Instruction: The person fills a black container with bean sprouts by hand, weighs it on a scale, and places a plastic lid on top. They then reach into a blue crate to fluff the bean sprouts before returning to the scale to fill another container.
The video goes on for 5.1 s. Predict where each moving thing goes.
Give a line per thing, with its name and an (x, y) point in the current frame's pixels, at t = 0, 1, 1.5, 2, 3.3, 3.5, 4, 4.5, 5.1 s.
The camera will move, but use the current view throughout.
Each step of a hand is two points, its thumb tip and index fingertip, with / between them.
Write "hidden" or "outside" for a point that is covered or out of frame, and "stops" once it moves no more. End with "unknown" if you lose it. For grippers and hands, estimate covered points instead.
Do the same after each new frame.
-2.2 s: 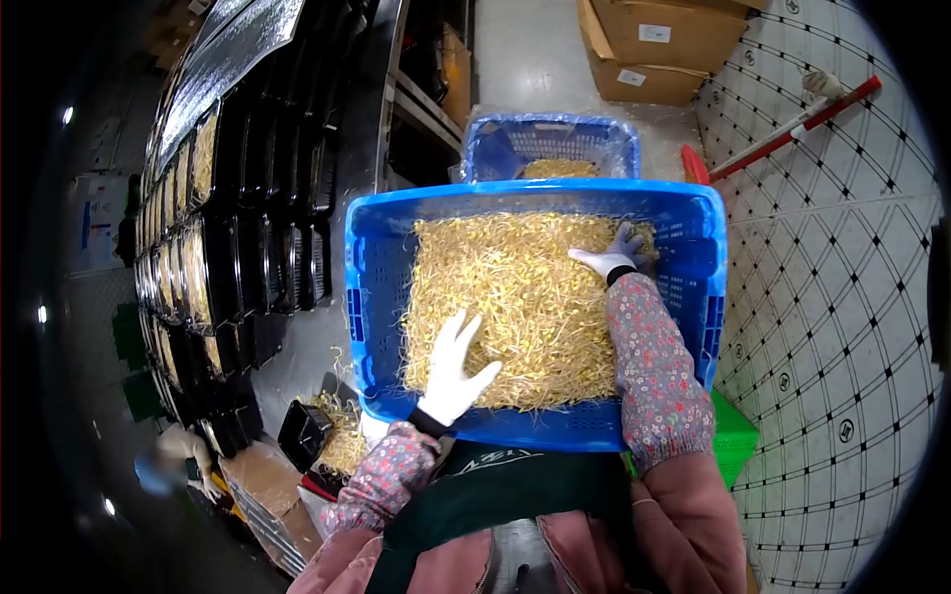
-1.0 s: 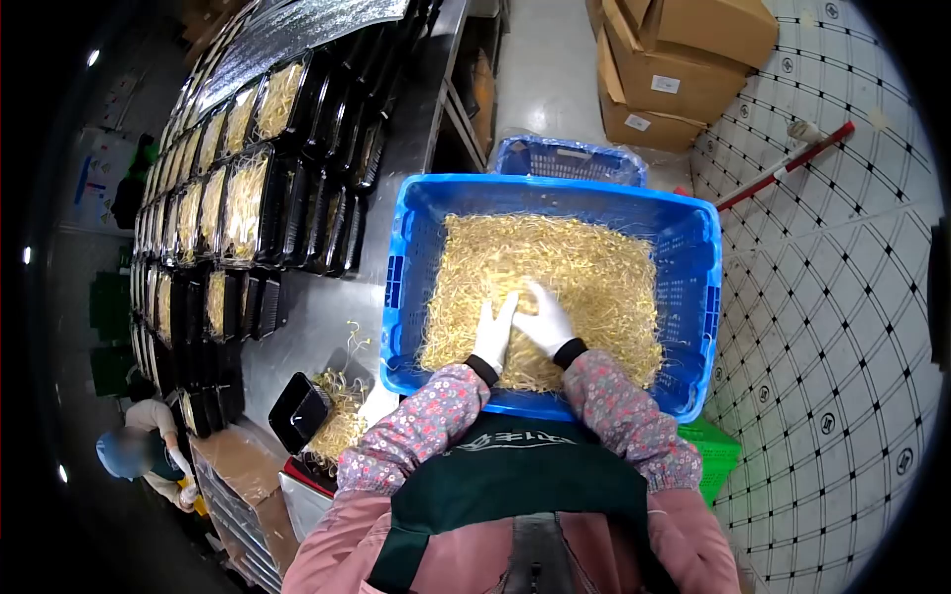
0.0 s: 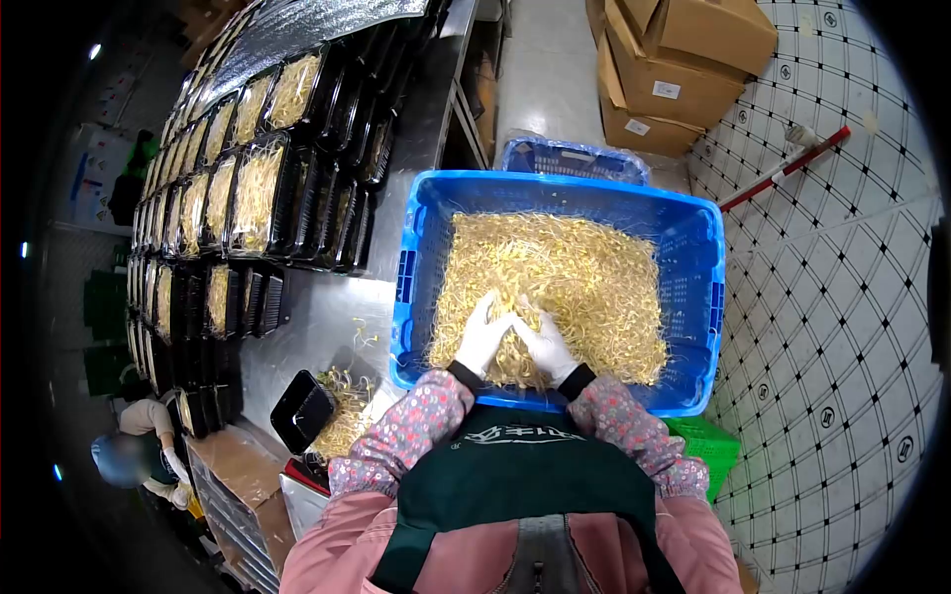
left hand: (507, 314)/(489, 290) (503, 235)/(478, 217) (486, 253)/(473, 230) (496, 381)/(499, 309) (509, 350)/(553, 281) (528, 315)/(555, 261) (527, 317)/(567, 301) (523, 335)/(508, 305) (276, 414)/(255, 430)
right hand: (515, 323)/(521, 300) (526, 224)/(539, 220) (532, 237)/(539, 220) (538, 372)/(527, 313) (553, 366)/(560, 284) (574, 323)/(583, 268) (601, 282)/(602, 267) (536, 334)/(562, 270) (561, 329)/(588, 263)

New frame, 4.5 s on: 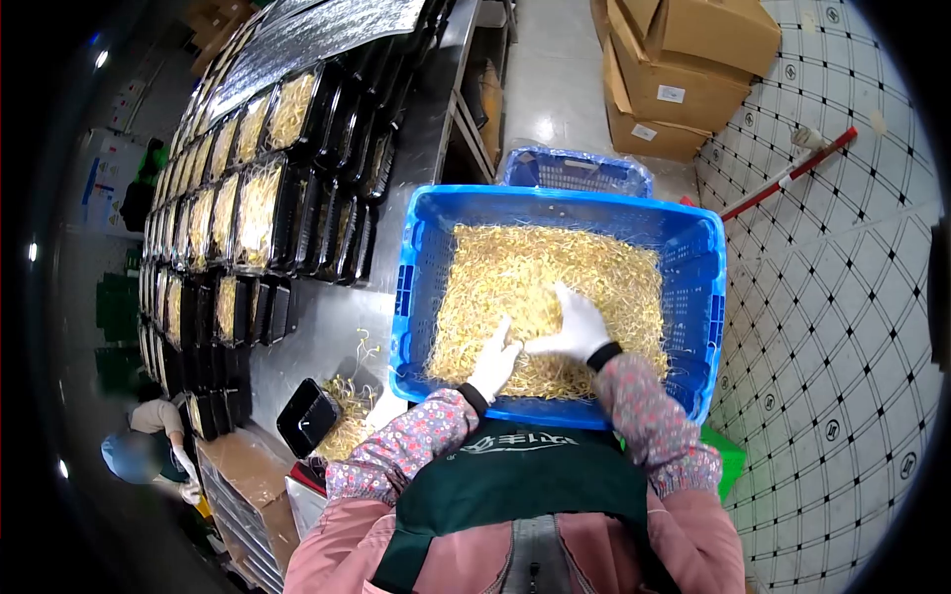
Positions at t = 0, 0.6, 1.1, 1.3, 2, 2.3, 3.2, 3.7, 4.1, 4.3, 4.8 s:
black plastic container: (306, 417) (304, 414) (316, 408) (299, 429) (305, 524) (304, 533) (300, 544) (299, 533) stops
handful of bean sprouts: hidden (566, 313) (535, 312) (418, 350) (302, 537) (299, 537) (299, 544) (295, 532) (302, 534) stops
left hand: (520, 348)/(506, 318) (281, 420)/(261, 435) (304, 439)/(307, 438) (279, 455)/(266, 455) (313, 542)/(305, 542) (307, 544)/(287, 541) (298, 553)/(276, 552) (304, 543)/(289, 535) (307, 578)/(298, 577) (315, 587)/(313, 579) (303, 540)/(290, 536)
right hand: (529, 348)/(558, 283) (558, 341)/(585, 276) (549, 338)/(546, 280) (455, 365)/(429, 325) (308, 534)/(299, 534) (321, 542)/(304, 537) (305, 536)/(265, 529) (283, 510)/(283, 502) (298, 449)/(290, 438) (280, 500)/(253, 484) (311, 524)/(287, 518)

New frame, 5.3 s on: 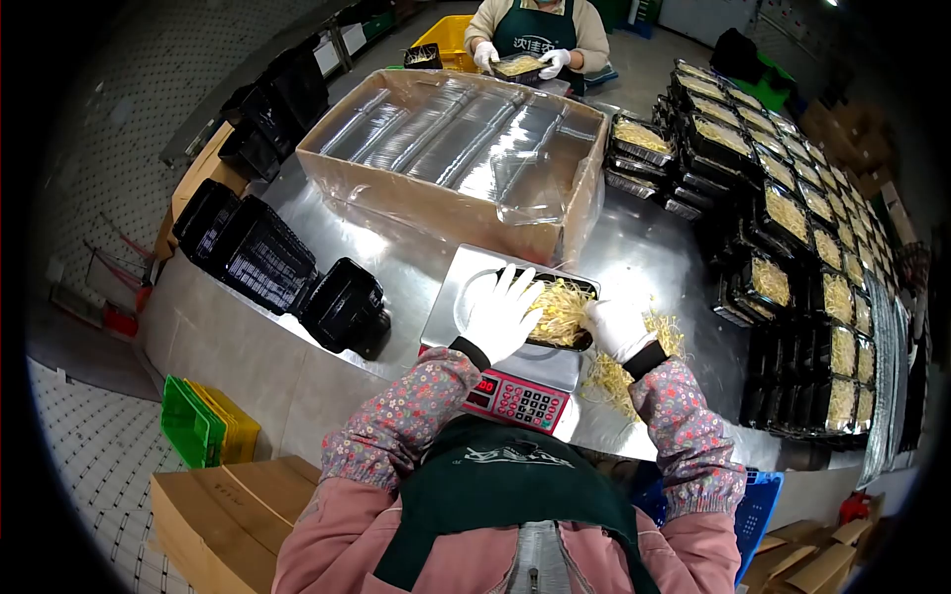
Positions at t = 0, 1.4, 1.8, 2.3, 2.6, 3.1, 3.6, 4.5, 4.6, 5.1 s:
clear plastic lid: hidden hidden hidden hidden hidden hidden hidden hidden (532, 194) (530, 213)
handful of bean sprouts: (557, 312) (542, 307) (560, 312) (551, 306) (560, 303) (563, 307) (555, 308) (547, 309) (535, 310) (535, 310)
left hand: (536, 313)/(536, 284) (535, 341)/(553, 277) (554, 326)/(550, 291) (533, 322)/(517, 253) (550, 307)/(554, 281) (557, 309)/(566, 285) (533, 283)/(531, 257) (534, 302)/(533, 271) (482, 272)/(484, 253) (479, 230)/(452, 199)
right hand: (583, 322)/(593, 320) (536, 325)/(558, 284) (575, 286)/(574, 269) (630, 285)/(641, 258) (553, 326)/(585, 286) (565, 339)/(559, 334) (611, 286)/(605, 272) (533, 220)/(527, 203) (548, 197)/(544, 189) (526, 215)/(530, 203)

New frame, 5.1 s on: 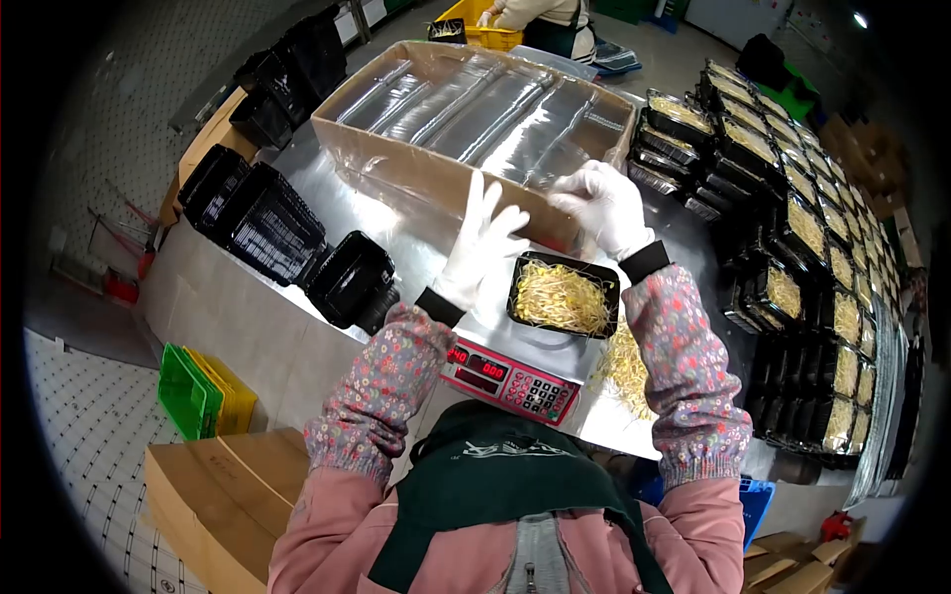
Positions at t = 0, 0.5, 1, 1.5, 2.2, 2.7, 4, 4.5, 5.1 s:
clear plastic lid: (562, 200) (525, 204) (471, 216) (483, 214) (454, 279) (387, 273) (565, 310) (564, 282) (558, 285)
clear plastic lid: hidden hidden hidden hidden (510, 232) (546, 188) hidden hidden hidden
left hand: (509, 213)/(479, 178) (525, 219)/(510, 151) (455, 241)/(447, 196) (467, 261)/(463, 251) (429, 264)/(425, 264) (333, 278)/(339, 279) (527, 313)/(526, 318) (524, 252)/(517, 250) (518, 251)/(524, 250)
right hand: (557, 201)/(563, 190) (531, 242)/(543, 235) (484, 267)/(493, 255) (484, 276)/(493, 263) (523, 235)/(526, 230) (554, 211)/(549, 188) (618, 340)/(622, 312) (611, 264)/(610, 253) (597, 259)/(596, 265)

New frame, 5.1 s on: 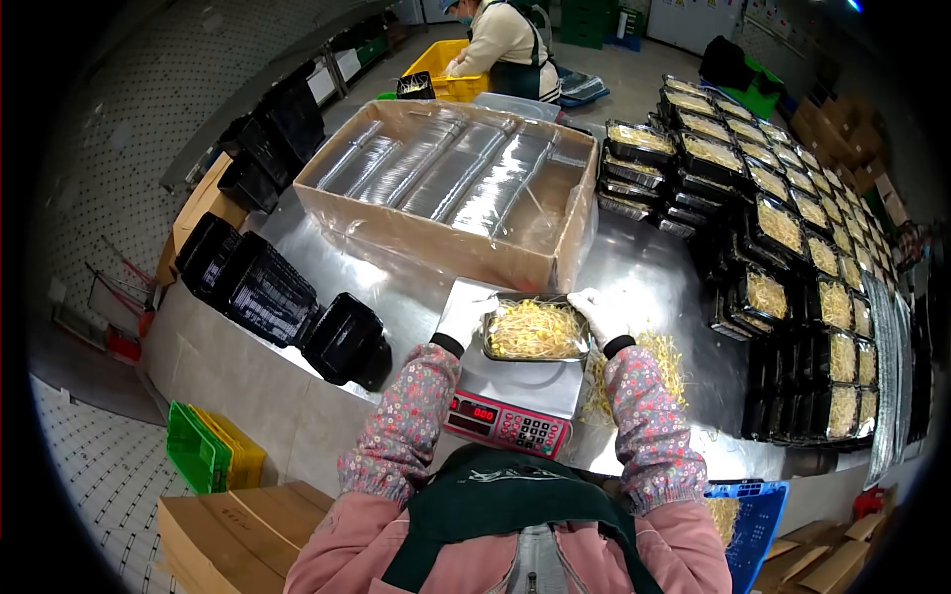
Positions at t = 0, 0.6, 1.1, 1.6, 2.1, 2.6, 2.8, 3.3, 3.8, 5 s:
black plastic container: (536, 328) (537, 324) (612, 377) (782, 284) stops
black plastic container: hidden hidden hidden hidden hidden (346, 336) (340, 334) (615, 322) (711, 416) (712, 423)
clear plastic lid: (536, 327) (537, 322) (614, 376) (783, 282) stops
handful of bean sprouts: (536, 330) (537, 325) (610, 376) (783, 283) stops
left hand: (494, 299)/(500, 297) (490, 352)/(489, 350) (562, 360)/(562, 347) (543, 311)/(527, 280) (640, 401)/(654, 367) (366, 344)/(365, 336) (350, 340)/(350, 334) (615, 382)/(630, 378) (717, 493)/(745, 480) outside/(667, 572)
right hand: (570, 297)/(571, 303) (581, 350)/(589, 350) (642, 371)/(646, 362) (786, 296)/(778, 303) (730, 408)/(726, 403) (697, 484)/(726, 482) (700, 483)/(727, 482) (707, 485)/(732, 490) outside outside

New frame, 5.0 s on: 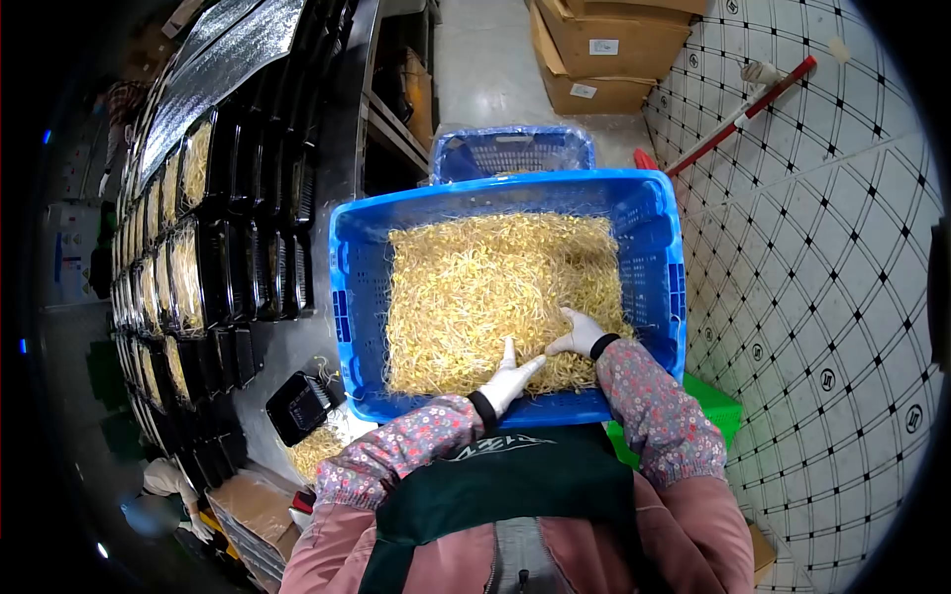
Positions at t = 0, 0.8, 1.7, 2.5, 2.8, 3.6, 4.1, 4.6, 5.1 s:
left hand: (543, 360)/(504, 340) (554, 328)/(539, 304) (470, 346)/(483, 336) (432, 356)/(395, 335) (425, 387)/(390, 335) (414, 343)/(412, 318) (424, 338)/(385, 308) (506, 313)/(501, 249) (520, 309)/(547, 278)
right hand: (547, 353)/(561, 308) (578, 338)/(581, 294) (562, 285)/(602, 241) (579, 364)/(570, 304) (585, 330)/(587, 304) (452, 350)/(463, 301) (509, 268)/(535, 234) (590, 333)/(587, 297) (568, 289)/(570, 239)

